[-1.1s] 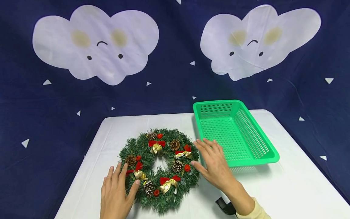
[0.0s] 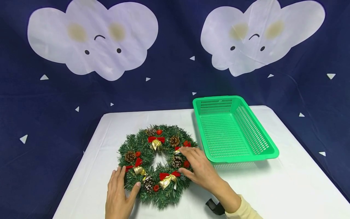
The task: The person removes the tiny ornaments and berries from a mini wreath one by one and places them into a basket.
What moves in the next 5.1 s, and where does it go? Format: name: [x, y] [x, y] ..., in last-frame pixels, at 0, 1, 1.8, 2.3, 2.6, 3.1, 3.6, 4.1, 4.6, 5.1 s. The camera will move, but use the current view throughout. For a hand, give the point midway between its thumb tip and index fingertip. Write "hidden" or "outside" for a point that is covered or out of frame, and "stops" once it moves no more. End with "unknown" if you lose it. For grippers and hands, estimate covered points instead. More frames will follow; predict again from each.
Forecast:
small white-tipped pine cone: [177, 162] [177, 162] [177, 162] [178, 161] [178, 161] [178, 162] [177, 162] [177, 161] [178, 159] [180, 155]

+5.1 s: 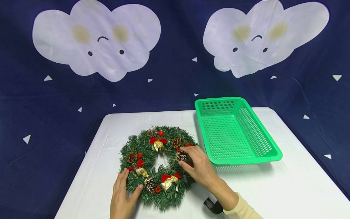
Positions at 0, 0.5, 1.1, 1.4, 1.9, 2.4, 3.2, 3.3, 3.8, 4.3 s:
small white-tipped pine cone: [182, 156] [188, 152] [196, 147] [201, 145] [214, 141] [218, 138] [222, 135] stops
right hand: [180, 156] [185, 152] [196, 146] [200, 145] [213, 141] [218, 137] [221, 133] stops

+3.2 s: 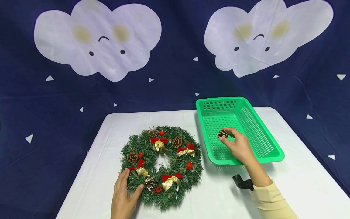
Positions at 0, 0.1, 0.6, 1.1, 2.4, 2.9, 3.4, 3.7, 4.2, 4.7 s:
small white-tipped pine cone: [223, 135] [223, 135] [222, 135] [222, 135] [224, 139] [226, 148] stops
right hand: [222, 133] [222, 133] [222, 133] [221, 133] [223, 136] [224, 134] [218, 131] [213, 131] [205, 133] [196, 138]

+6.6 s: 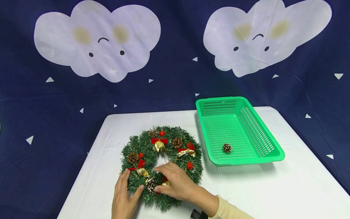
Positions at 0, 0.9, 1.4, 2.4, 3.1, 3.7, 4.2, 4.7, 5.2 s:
small white-tipped pine cone: [151, 185] [151, 185] [152, 184] [152, 185] [157, 176] [164, 163] [171, 155] [182, 147] [194, 140]
right hand: [154, 180] [150, 185] [149, 186] [149, 185] [154, 177] [163, 164] [171, 156] [183, 148] [194, 141]

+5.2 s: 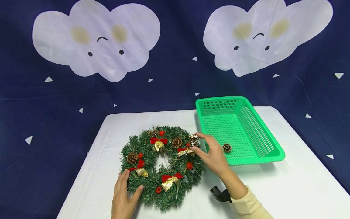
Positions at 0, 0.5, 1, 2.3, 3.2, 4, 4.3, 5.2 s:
small white-tipped pine cone: [194, 141] [204, 136] [212, 131] [221, 137] [213, 145] stops
right hand: [194, 141] [204, 136] [213, 131] [222, 134] [226, 134] [215, 134] [207, 134] [189, 139]

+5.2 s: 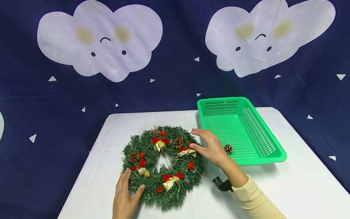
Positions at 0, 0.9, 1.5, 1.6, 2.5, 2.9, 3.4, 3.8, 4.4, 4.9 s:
right hand: [191, 139] [172, 145] [165, 145] [163, 145] [145, 149] [139, 150] [135, 153] [133, 152] [129, 156] [130, 158]

